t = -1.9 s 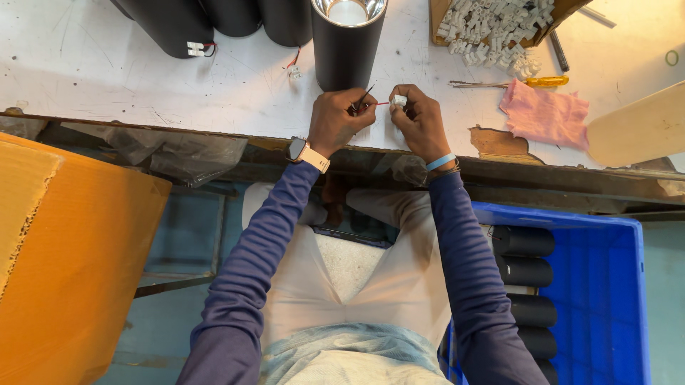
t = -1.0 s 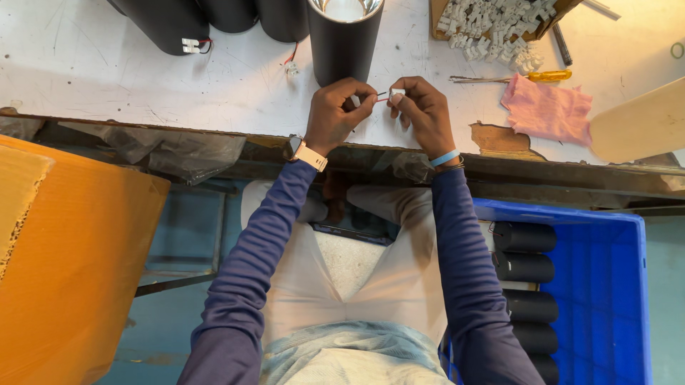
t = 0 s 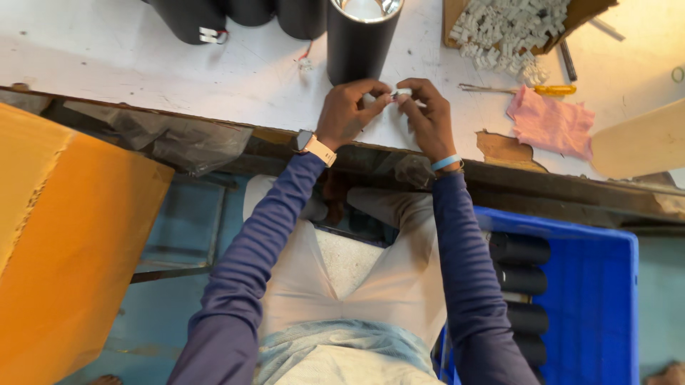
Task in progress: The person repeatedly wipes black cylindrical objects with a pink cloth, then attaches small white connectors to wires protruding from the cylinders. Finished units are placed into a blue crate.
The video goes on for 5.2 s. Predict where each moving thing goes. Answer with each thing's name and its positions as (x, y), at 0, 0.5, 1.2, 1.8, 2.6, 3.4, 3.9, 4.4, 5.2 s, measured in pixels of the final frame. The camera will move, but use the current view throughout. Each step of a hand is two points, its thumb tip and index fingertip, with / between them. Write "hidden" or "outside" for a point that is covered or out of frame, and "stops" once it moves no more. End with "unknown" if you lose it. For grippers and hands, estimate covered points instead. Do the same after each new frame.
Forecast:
black cylinder with chrome reflector: (362, 38) (329, 30) (258, 21) (244, 26) stops
small white wire connector: (404, 94) hidden hidden (240, 99) stops
black cylinder with chrome reflector: (520, 280) (520, 280) (520, 280) (520, 280) (554, 299) (582, 318) (465, 149) (455, 117) (470, 112)
pink cloth: (551, 123) (551, 123) (551, 123) (551, 123) (551, 123) (551, 123) (551, 123) (579, 138) (527, 181)
left hand: (387, 103)/(386, 89) (381, 108)/(347, 66) (290, 59)/(272, 77) (325, 78)/(321, 88) (327, 105)/(323, 119) (398, 106)/(392, 117) (414, 194)/(447, 105) (425, 148)/(420, 84) (450, 183)/(445, 155)
right hand: (402, 98)/(402, 86) (411, 95)/(415, 86) (411, 100)/(411, 93) (433, 108)/(432, 100) (542, 301)/(552, 318) (571, 346)/(558, 325) (523, 123)/(505, 122) (546, 90)/(551, 89) (576, 198)/(555, 178)

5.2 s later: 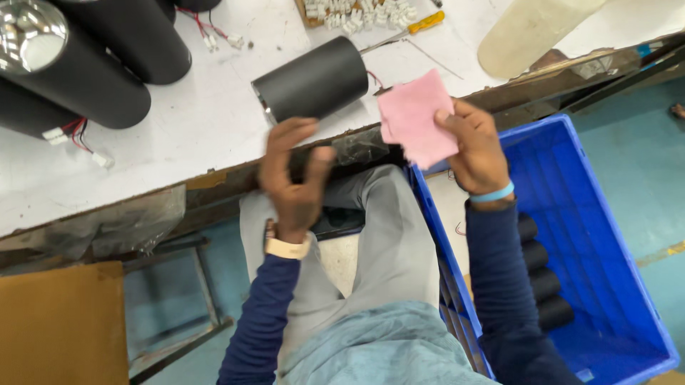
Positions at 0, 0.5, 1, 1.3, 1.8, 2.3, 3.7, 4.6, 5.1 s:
black cylinder with chrome reflector: (310, 82) (303, 91) (297, 97) (300, 96) (303, 95) (308, 93) (306, 91) (305, 96) (305, 88)
pink cloth: (418, 118) (365, 50) (308, 51) (272, 80) (249, 99) (281, 84) (304, 58) (265, 89) (267, 84)
left hand: (329, 153)/(311, 130) (305, 143)/(249, 71) (300, 144)/(231, 80) (290, 134)/(222, 72) (284, 131)/(245, 80) (283, 127)/(239, 67) (299, 142)/(232, 74) (293, 134)/(230, 77) (285, 137)/(226, 69)
right hand: (443, 116)/(424, 106) (363, 74)/(366, 41) (294, 80)/(283, 48) (268, 113)/(263, 75) (235, 155)/(233, 94) (240, 135)/(263, 75) (284, 93)/(287, 57) (248, 136)/(254, 77) (245, 124)/(257, 79)

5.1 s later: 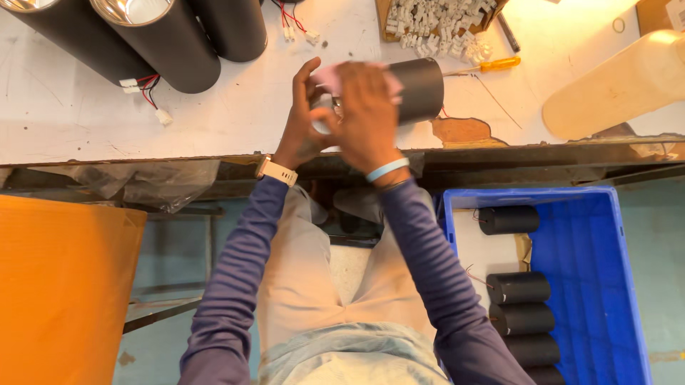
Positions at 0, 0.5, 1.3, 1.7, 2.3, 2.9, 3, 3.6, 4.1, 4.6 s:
black cylinder with chrome reflector: (386, 93) (378, 92) (372, 89) (379, 88) (379, 88) (375, 84) (374, 85) (382, 86) (381, 92) (378, 87)
pink cloth: (351, 80) (376, 68) (388, 64) (327, 83) (348, 75) (364, 62) (399, 51) (395, 55) (404, 57) (335, 78)
left hand: (352, 134)/(318, 58) (351, 135)/(317, 66) (357, 132)/(328, 77) (347, 116)/(324, 64) (355, 125)/(310, 57) (346, 129)/(309, 57) (348, 134)/(309, 56) (362, 136)/(310, 54) (359, 141)/(315, 60) (352, 120)/(310, 59)
right hand: (321, 113)/(344, 74) (347, 93)/(374, 56) (365, 98)/(393, 45) (305, 123)/(328, 66) (315, 116)/(345, 61) (344, 90)/(370, 47) (377, 73)/(403, 37) (380, 67)/(400, 43) (385, 79)/(402, 44) (305, 116)/(335, 63)

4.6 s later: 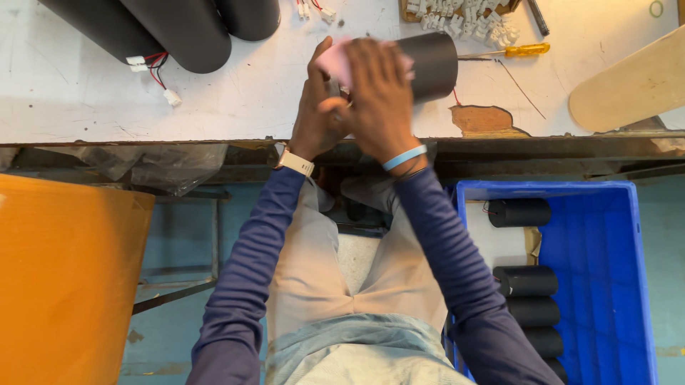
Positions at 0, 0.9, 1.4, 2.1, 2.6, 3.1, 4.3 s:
black cylinder with chrome reflector: (397, 72) (385, 76) (390, 75) (395, 86) (279, 95) (374, 106) (374, 106)
pink cloth: (353, 61) (413, 35) (418, 61) (513, 87) (498, 89) (521, 80) (519, 84)
left hand: (367, 106)/(327, 39) (366, 122)/(309, 32) (369, 125)/(334, 37) (399, 104)/(406, 23) (309, 102)/(222, 45) (350, 74)/(314, 7) (410, 44)/(411, 34)
right hand: (319, 101)/(353, 45) (384, 47)/(407, 25) (403, 92)/(426, 48) (525, 76)/(517, 96) (504, 84)/(521, 69) (540, 77)/(544, 68) (478, 42)/(475, 27)

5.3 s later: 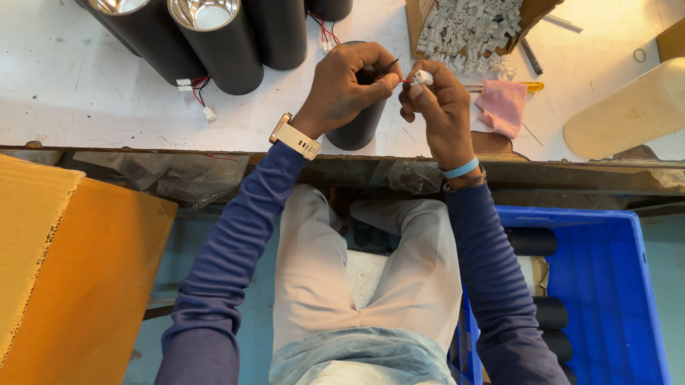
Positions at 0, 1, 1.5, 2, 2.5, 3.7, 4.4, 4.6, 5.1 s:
black cylinder with chrome reflector: (359, 102) (359, 102) (359, 102) (338, 117) (342, 125) (340, 22) outside outside (335, 8)
small white wire connector: (423, 78) (419, 83) (409, 82) hidden hidden hidden hidden hidden hidden
left hand: (394, 79)/(392, 74) (401, 87)/(395, 84) (399, 99)/(391, 80) (357, 100)/(333, 57) (338, 69)/(313, 95) (361, 50)/(311, 61) (371, 49)/(380, 43) (364, 41)/(373, 35) (373, 107)/(372, 97)
right hand: (414, 84)/(410, 77) (416, 85)/(412, 75) (418, 95)/(413, 76) (425, 110)/(421, 109) (426, 112)/(424, 110) (426, 111)/(426, 110) (434, 109)/(433, 104) stops

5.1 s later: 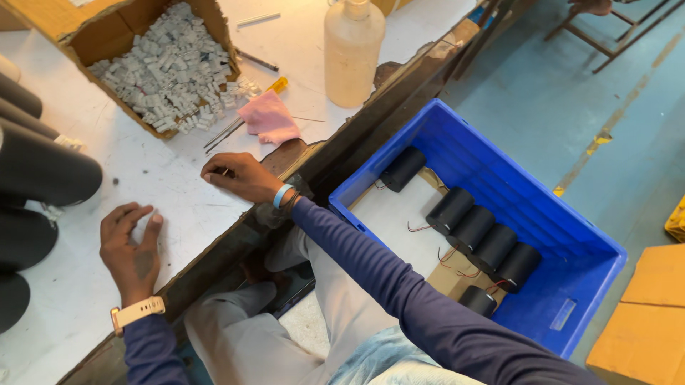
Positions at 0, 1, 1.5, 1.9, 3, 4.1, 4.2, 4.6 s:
pink cloth: (269, 117) (269, 117) (269, 117) (269, 117) (269, 117) (249, 111) (249, 107) (260, 94)
black cylinder with chrome reflector: (449, 211) (451, 194) (450, 190) (445, 191) (231, 199) (155, 191) (157, 190) (161, 190)
left hand: (161, 219)/(152, 213) (151, 217)/(143, 212) (155, 214)/(149, 211) (157, 215)/(149, 210) (188, 261)/(139, 194) (165, 232)/(104, 202) (167, 230)/(106, 202) (173, 230)/(110, 199)
right hand: (204, 177)/(202, 173) (442, 193)/(473, 216) (430, 190)/(445, 214) (421, 188)/(427, 213) (292, 200)/(264, 142) (253, 124)/(249, 111) (261, 116)/(251, 99) (276, 80)/(250, 78)

